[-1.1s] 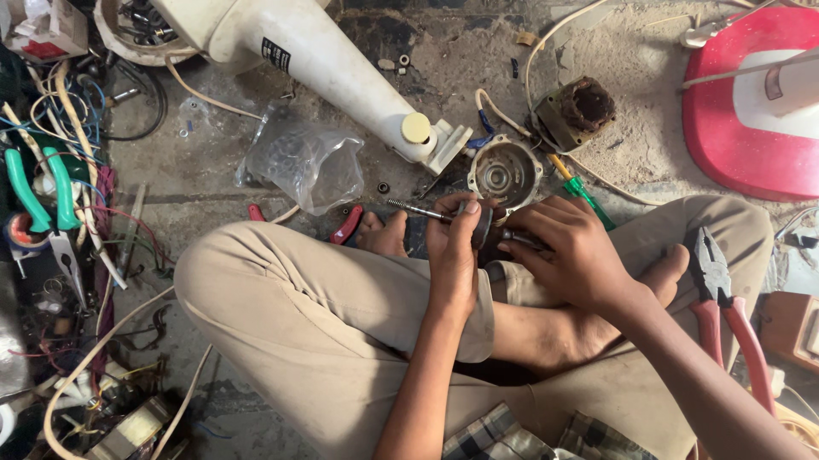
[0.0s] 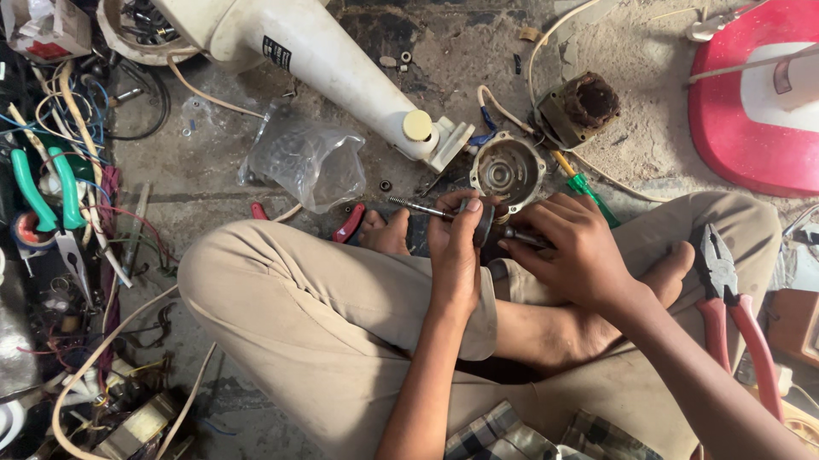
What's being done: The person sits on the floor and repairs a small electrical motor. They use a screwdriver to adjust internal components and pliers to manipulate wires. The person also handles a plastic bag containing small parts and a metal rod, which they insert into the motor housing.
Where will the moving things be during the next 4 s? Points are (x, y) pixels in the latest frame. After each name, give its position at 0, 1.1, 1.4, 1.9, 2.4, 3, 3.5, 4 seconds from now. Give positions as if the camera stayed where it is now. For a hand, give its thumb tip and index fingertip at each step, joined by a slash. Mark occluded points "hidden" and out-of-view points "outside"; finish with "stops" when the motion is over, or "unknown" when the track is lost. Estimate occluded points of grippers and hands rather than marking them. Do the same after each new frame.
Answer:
motor rotor with metal shaft: (480, 224) (472, 226) (467, 232) (453, 236) (454, 230) (379, 267) (168, 425) (197, 400)
left hand: (474, 203)/(473, 194) (461, 200)/(465, 197) (444, 198)/(452, 198) (450, 204)/(452, 213) (455, 204)/(453, 206) (378, 235)/(372, 230) (209, 393)/(169, 426) (230, 376)/(180, 394)
right hand: (508, 247)/(517, 221) (521, 258)/(525, 245) (561, 275)/(572, 307) (538, 201)/(536, 175) (500, 176)/(498, 155) (496, 177)/(501, 159) (371, 195)/(373, 178) (409, 208)/(409, 180)

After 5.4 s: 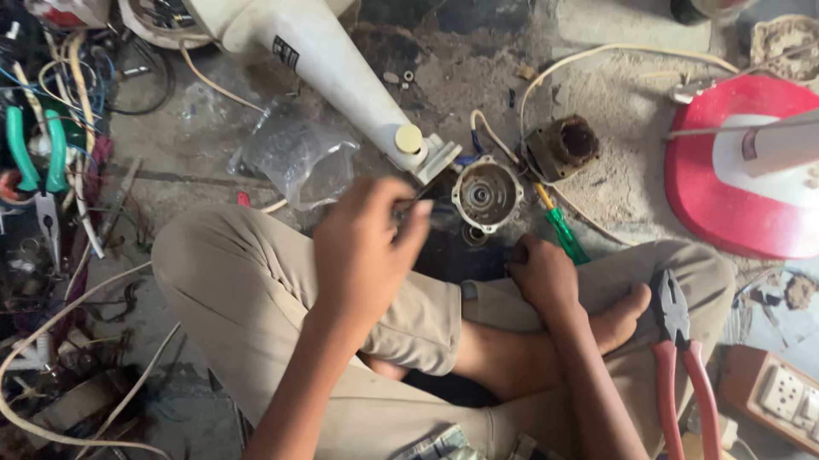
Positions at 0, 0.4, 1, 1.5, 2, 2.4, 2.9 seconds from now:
left hand: (423, 202)/(403, 197) (455, 197)/(445, 197) (478, 199)/(473, 192) (483, 192)/(470, 186) (469, 179)/(460, 177) (456, 193)/(431, 203) (461, 200)/(437, 206)
right hand: (508, 266)/(520, 257) (500, 232)/(502, 221) (495, 195)/(494, 179) (496, 193)/(497, 179) (493, 185)/(494, 170) (499, 186)/(499, 170) (487, 198)/(484, 175)

